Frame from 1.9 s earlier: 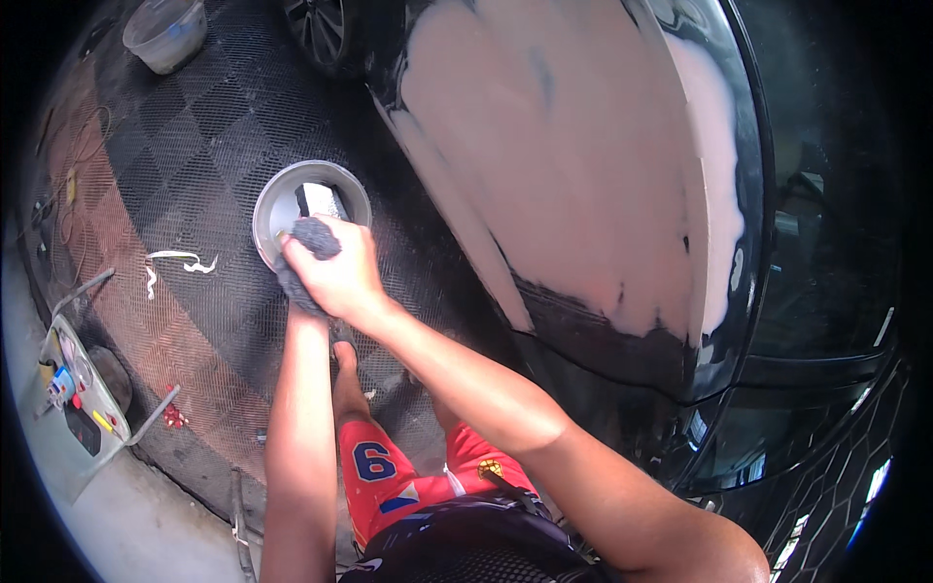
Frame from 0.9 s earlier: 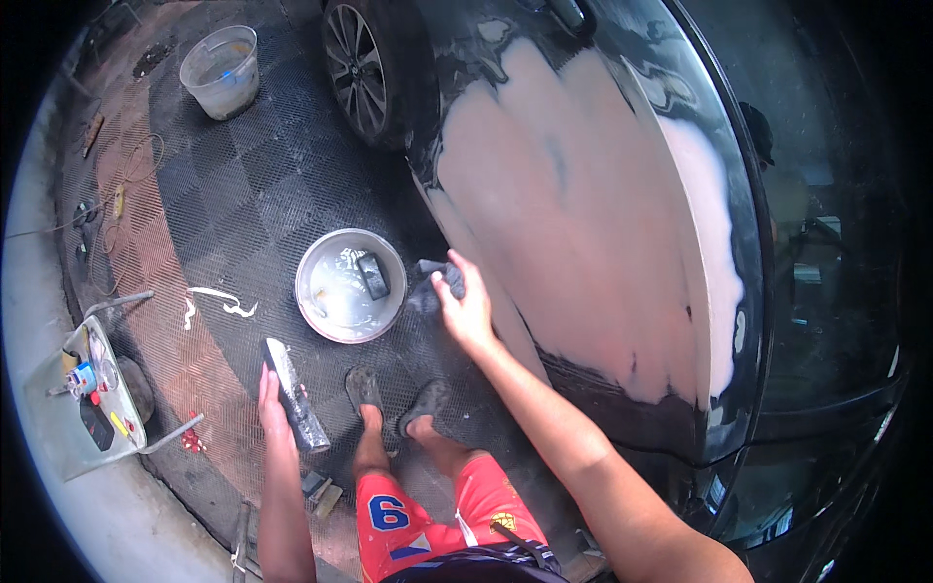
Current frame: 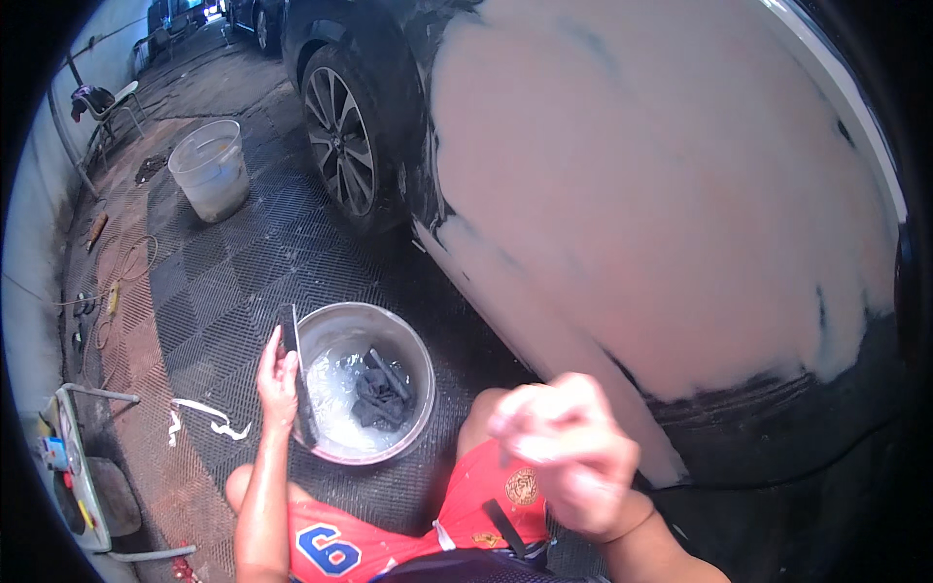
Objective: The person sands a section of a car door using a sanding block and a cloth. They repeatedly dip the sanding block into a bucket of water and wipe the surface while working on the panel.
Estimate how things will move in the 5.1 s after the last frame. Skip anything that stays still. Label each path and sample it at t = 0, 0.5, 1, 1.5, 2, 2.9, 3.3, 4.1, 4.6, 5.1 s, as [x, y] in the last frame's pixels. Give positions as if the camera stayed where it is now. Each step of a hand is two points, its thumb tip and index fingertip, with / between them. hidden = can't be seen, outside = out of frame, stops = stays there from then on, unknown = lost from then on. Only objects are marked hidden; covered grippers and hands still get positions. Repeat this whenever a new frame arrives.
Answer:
dark gray cloth: [379, 398] [379, 398] [379, 398] [379, 398] [379, 398] [393, 382] [353, 420] [387, 399] [391, 396] [395, 394]
long black sanding block: [296, 375] [312, 363] [302, 382] [310, 375] [304, 360] [326, 335] [303, 354] [323, 364] [334, 370] [361, 377]
long black and yellow sandpaper sheet: [299, 375] [313, 363] [303, 382] [312, 375] [306, 360] [329, 335] [306, 355] [325, 365] [337, 371] [361, 377]
small black sanding pad: [388, 372] [388, 372] [388, 372] [388, 372] [388, 372] [388, 372] [388, 372] [388, 372] [388, 372] [362, 374]
left hand: [301, 355]/[286, 327] [317, 357]/[299, 328] [304, 375]/[276, 348] [318, 374]/[289, 348] [311, 362]/[285, 333] [319, 358]/[296, 325] [310, 361]/[291, 329] [368, 374]/[371, 354] [346, 351]/[349, 330] [370, 377]/[364, 335]

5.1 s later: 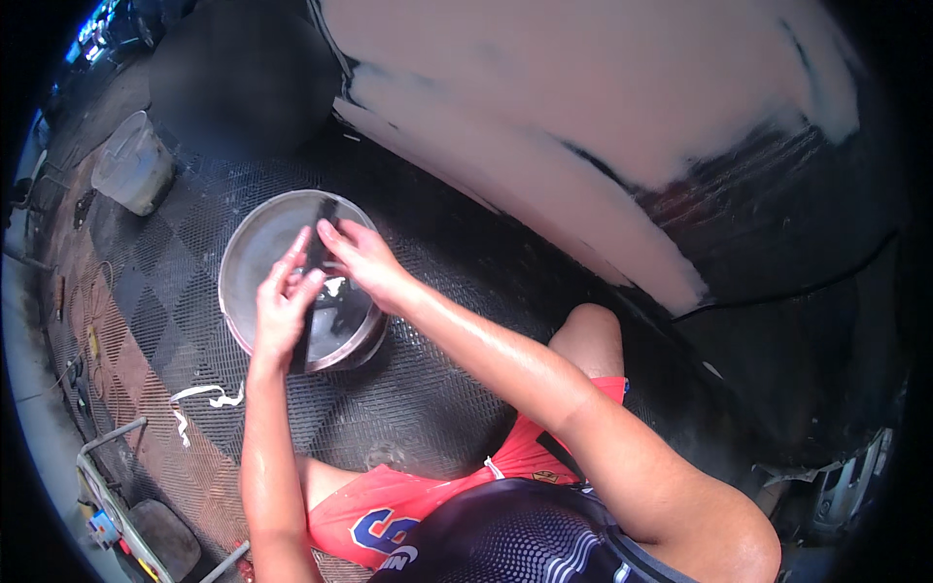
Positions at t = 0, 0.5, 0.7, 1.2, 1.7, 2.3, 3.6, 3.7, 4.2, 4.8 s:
dark gray cloth: [368, 293] [373, 291] [373, 291] [349, 335] [351, 337] [360, 323] [484, 322] [491, 317] [565, 302] [574, 279]
long black sanding block: [313, 280] [279, 272] [272, 281] [273, 284] [273, 280] [276, 255] [389, 307] [393, 324] [498, 286] [519, 293]
long black and yellow sandpaper sheet: [313, 280] [283, 273] [275, 281] [277, 284] [275, 279] [277, 254] [392, 305] [397, 320] [499, 278] [522, 291]
small black sanding pad: [308, 283] [305, 293] [316, 301] stops
left hand: [318, 274]/[301, 231] [269, 246]/[269, 227] [264, 250]/[263, 232] [261, 252]/[257, 235] [267, 253]/[262, 236] [244, 230]/[279, 213] [368, 282]/[335, 259] [373, 307]/[340, 287] [501, 284]/[481, 270] [505, 278]/[482, 261]
right hand: [322, 224]/[312, 233] [325, 341]/[335, 334] [343, 338]/[346, 332] [327, 337]/[346, 323] [317, 355]/[334, 342] [333, 327]/[319, 304] [487, 307]/[467, 301] [496, 289]/[468, 303] [584, 293]/[559, 281] [557, 284]/[571, 266]

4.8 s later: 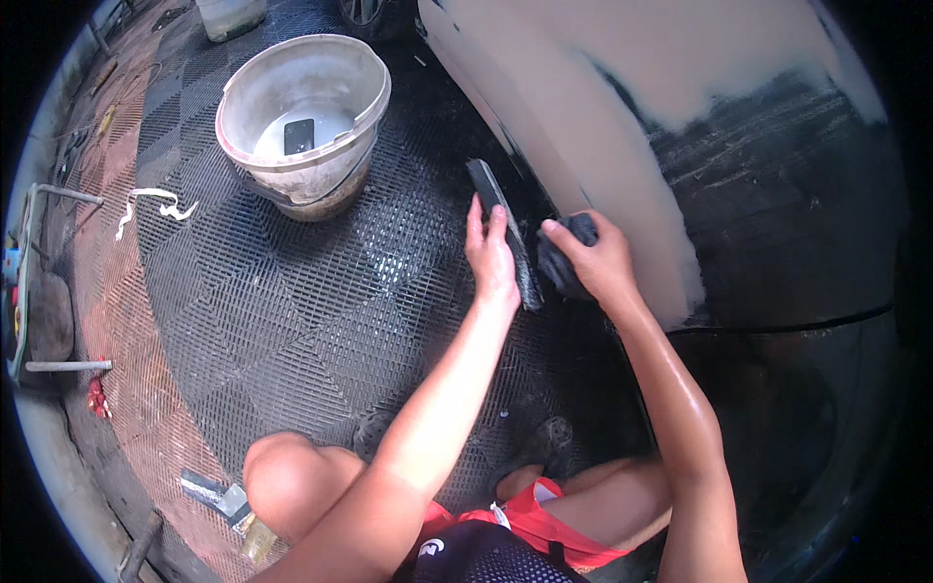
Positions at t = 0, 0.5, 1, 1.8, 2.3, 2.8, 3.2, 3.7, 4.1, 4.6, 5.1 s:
dark gray cloth: [566, 255] [546, 321] [545, 384] [588, 331] [641, 406] [618, 416] [596, 430] [576, 428] [562, 458] [590, 465] [609, 405]
long black sanding block: [504, 235] [376, 191] [428, 259] [567, 291] [635, 357] [614, 376] [565, 429] [536, 429] [510, 456] [502, 455] [494, 454]
long black and yellow sandpaper sheet: [509, 235] [388, 194] [438, 262] [569, 295] [636, 357] [614, 376] [579, 429] [556, 431] [542, 452] [568, 469] [603, 359]
white bucket with handle: [303, 125] [303, 125] [303, 125] [303, 125] [310, 173] [312, 312] stops
small yellow sandpaper piece: hidden hidden hidden hidden hidden hidden hidden hidden [273, 300] [334, 292] [370, 316]
left hand: [499, 206]/[484, 189] [383, 181]/[358, 163] [447, 249]/[410, 203] [435, 172]/[396, 90] [288, 248]/[293, 231] [286, 342]/[283, 339] [254, 310]/[258, 303] [246, 328]/[247, 307] [265, 284]/[269, 269] [293, 261]/[297, 248] [339, 264]/[331, 239]
right hand: [549, 225]/[569, 227] [545, 413]/[563, 384] [525, 405]/[542, 356] [576, 316]/[580, 274] [628, 386]/[639, 336] [612, 410]/[619, 360] [578, 452]/[574, 396] [563, 446]/[558, 391] [557, 474]/[561, 412] [570, 487]/[569, 423] [595, 386]/[601, 342]

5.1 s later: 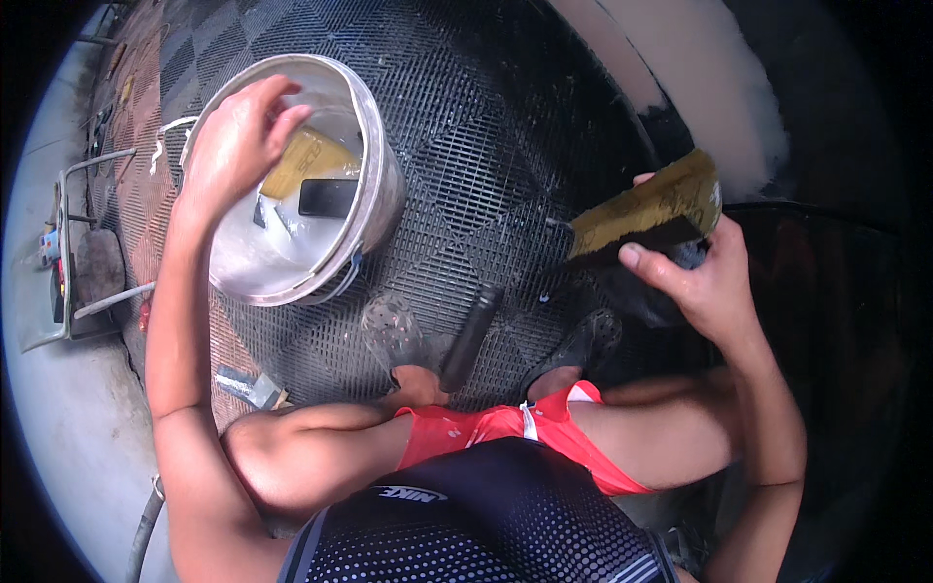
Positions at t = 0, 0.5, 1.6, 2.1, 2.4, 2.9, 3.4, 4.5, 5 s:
dark gray cloth: [649, 289] [652, 242] [669, 289] [680, 293] [666, 284] [682, 266] hidden hidden hidden
long black sanding block: [471, 338] [503, 341] [699, 198] [719, 215] [708, 182] [225, 165] hidden hidden hidden
long black and yellow sandpaper sheet: [641, 214] [643, 168] [671, 209] [691, 221] [678, 198] [242, 170] hidden hidden hidden
black front car door: [824, 321] [824, 321] [824, 321] [824, 321] [824, 321] [824, 321] [824, 321] [831, 458] outside
left hand: [296, 117]/[291, 96] [505, 356]/[488, 326] [616, 252]/[689, 180] [632, 285]/[712, 197] [615, 251]/[704, 173] [229, 194]/[236, 146] [298, 192]/[288, 176] [272, 172]/[279, 140] [260, 168]/[267, 139]
right hand: [627, 254]/[639, 190] [631, 198]/[645, 149] [668, 250]/[649, 169] [678, 266]/[675, 146] [677, 245]/[667, 143] [653, 241]/[655, 204] unknown

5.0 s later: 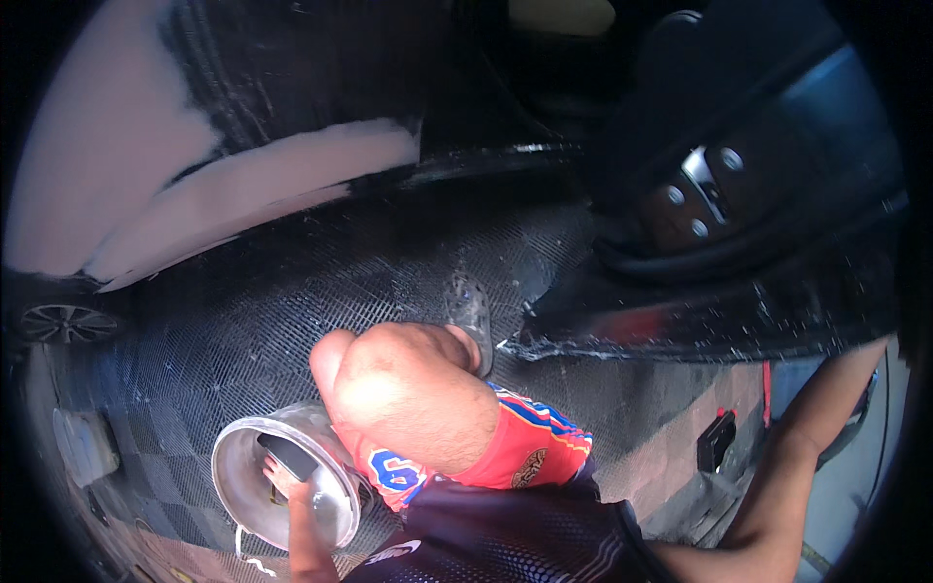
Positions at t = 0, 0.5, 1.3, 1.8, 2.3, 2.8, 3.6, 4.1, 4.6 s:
dark gray cloth: hidden hidden [754, 528] [735, 537] [757, 532] [792, 515] [691, 475] [681, 248] [457, 120]
black front car door: [736, 204] [775, 274] [763, 294] [778, 294] [800, 299] [823, 292] [831, 284] [831, 284] hidden
left hand: [297, 460]/[277, 446] [299, 465]/[281, 451] [297, 437]/[281, 424] [305, 406]/[291, 395] [309, 392]/[296, 384] [304, 386]/[294, 379] [293, 394]/[284, 391] [280, 450]/[277, 454] [251, 489]/[255, 483]
right hand: [814, 165]/[784, 166] [734, 366]/[715, 368] [602, 368]/[590, 371] [678, 429]/[667, 430] [805, 494]/[796, 491] [835, 478]/[826, 476] [743, 442]/[733, 441] [730, 236]/[686, 209] [481, 57]/[395, 91]

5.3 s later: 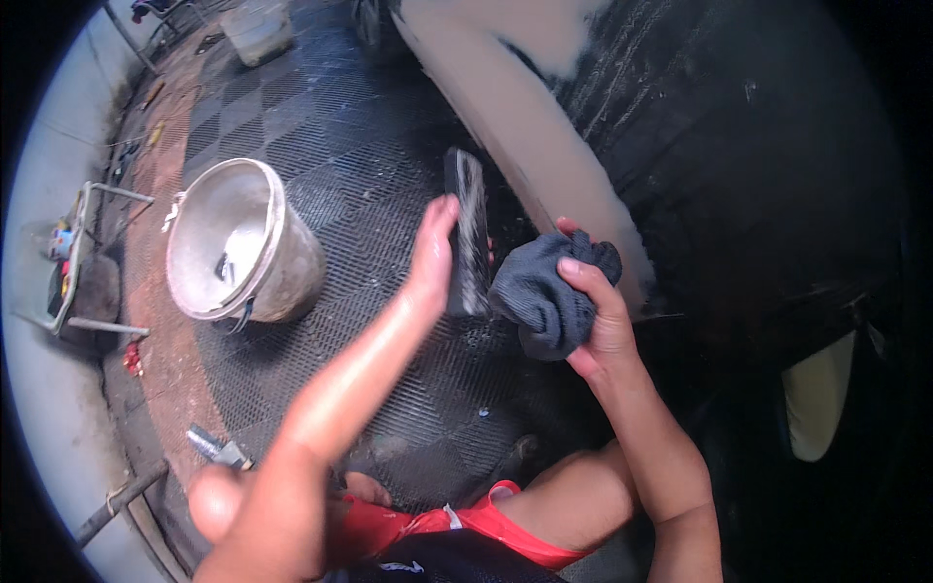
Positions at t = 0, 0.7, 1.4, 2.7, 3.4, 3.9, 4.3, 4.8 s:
dark gray cloth: [553, 293] [675, 371] [676, 357] [581, 364] [578, 351] [582, 357] [597, 375] [595, 376]
long black sanding block: [466, 233] [533, 142] [565, 175] [541, 205] [547, 274] [576, 290] [578, 302] [556, 300]
long black and yellow sandpaper sheet: [471, 233] [536, 142] [569, 174] [546, 210] [574, 299] [598, 281] [595, 304] [559, 301]
left hand: [460, 198]/[470, 204] [550, 122]/[510, 100] [570, 147]/[535, 117] [548, 249]/[531, 195] [533, 296]/[532, 251] [552, 326]/[549, 257] [574, 359]/[555, 260] [556, 342]/[550, 251]
right hand: [578, 262]/[562, 228] [683, 331]/[708, 321] [670, 329]/[703, 311] [570, 330]/[591, 305] [586, 310]/[583, 304] [583, 318]/[586, 305] [589, 350]/[591, 318] [586, 342]/[593, 319]

